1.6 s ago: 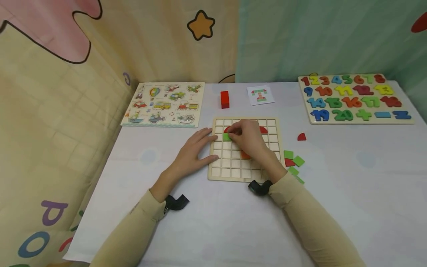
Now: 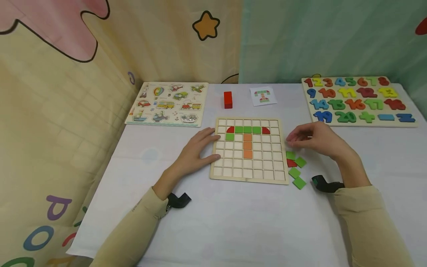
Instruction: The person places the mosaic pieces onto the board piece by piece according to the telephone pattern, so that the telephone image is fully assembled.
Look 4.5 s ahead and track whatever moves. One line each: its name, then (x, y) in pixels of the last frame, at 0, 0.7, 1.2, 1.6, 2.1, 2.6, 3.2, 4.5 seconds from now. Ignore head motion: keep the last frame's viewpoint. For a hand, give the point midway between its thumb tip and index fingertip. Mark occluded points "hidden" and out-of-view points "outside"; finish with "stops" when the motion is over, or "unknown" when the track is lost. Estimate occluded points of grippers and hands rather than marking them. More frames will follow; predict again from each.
green square tile: (291, 155) (291, 155) (277, 134) (266, 137) stops
red quarter-circle tile: (304, 139) (304, 139) hidden hidden hidden hidden (301, 138) (235, 152)
right hand: (287, 143) (290, 155) (278, 131) (266, 134) (268, 131) (269, 130) (301, 136) (234, 150)

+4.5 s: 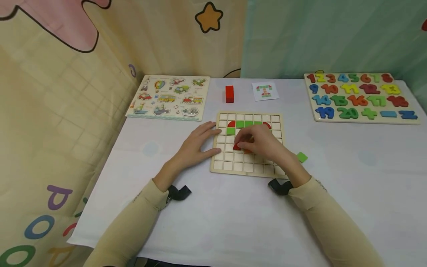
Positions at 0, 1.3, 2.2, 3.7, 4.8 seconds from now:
red quarter-circle tile: hidden hidden (291, 158) (260, 148) (257, 150)
right hand: (236, 144) (248, 140) (287, 154) (262, 147) (300, 150)

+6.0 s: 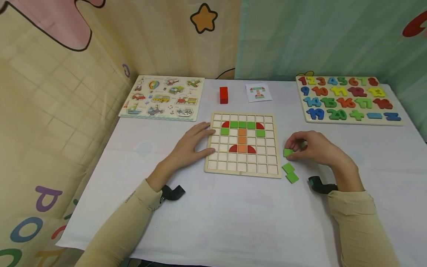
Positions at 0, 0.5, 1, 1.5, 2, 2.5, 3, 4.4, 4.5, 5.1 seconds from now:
green square tile: (288, 153) (274, 150) (251, 154) (233, 156) stops
green square tile: (288, 168) (288, 168) (288, 168) (288, 168) (288, 168) (288, 168) (288, 168) (280, 153) (276, 152) (244, 155)
right hand: (286, 153) (275, 148) (252, 152) (231, 155) (227, 161) (239, 154) (276, 151) (282, 152) (277, 150) (244, 154)

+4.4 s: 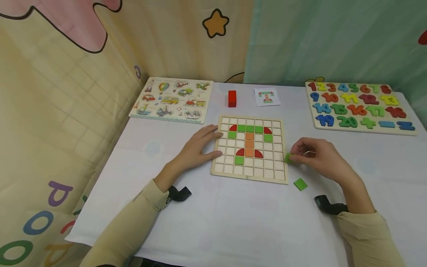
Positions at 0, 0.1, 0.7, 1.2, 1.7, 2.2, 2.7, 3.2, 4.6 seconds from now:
green square tile: (288, 158) (284, 157) (252, 158) (249, 161) stops
green square tile: (300, 184) (300, 184) (300, 184) (300, 184) (300, 184) (300, 184) (300, 184) (301, 185) (271, 162)
right hand: (290, 157) (285, 155) (251, 157) (250, 163) (249, 161) (250, 159) (272, 157) (295, 176) (270, 162)

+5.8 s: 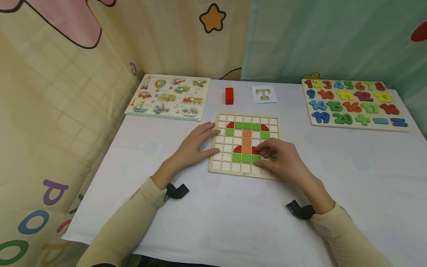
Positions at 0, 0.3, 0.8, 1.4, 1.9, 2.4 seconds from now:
right hand: (255, 158) (254, 157) (262, 131) (256, 132) (259, 129) (263, 126)

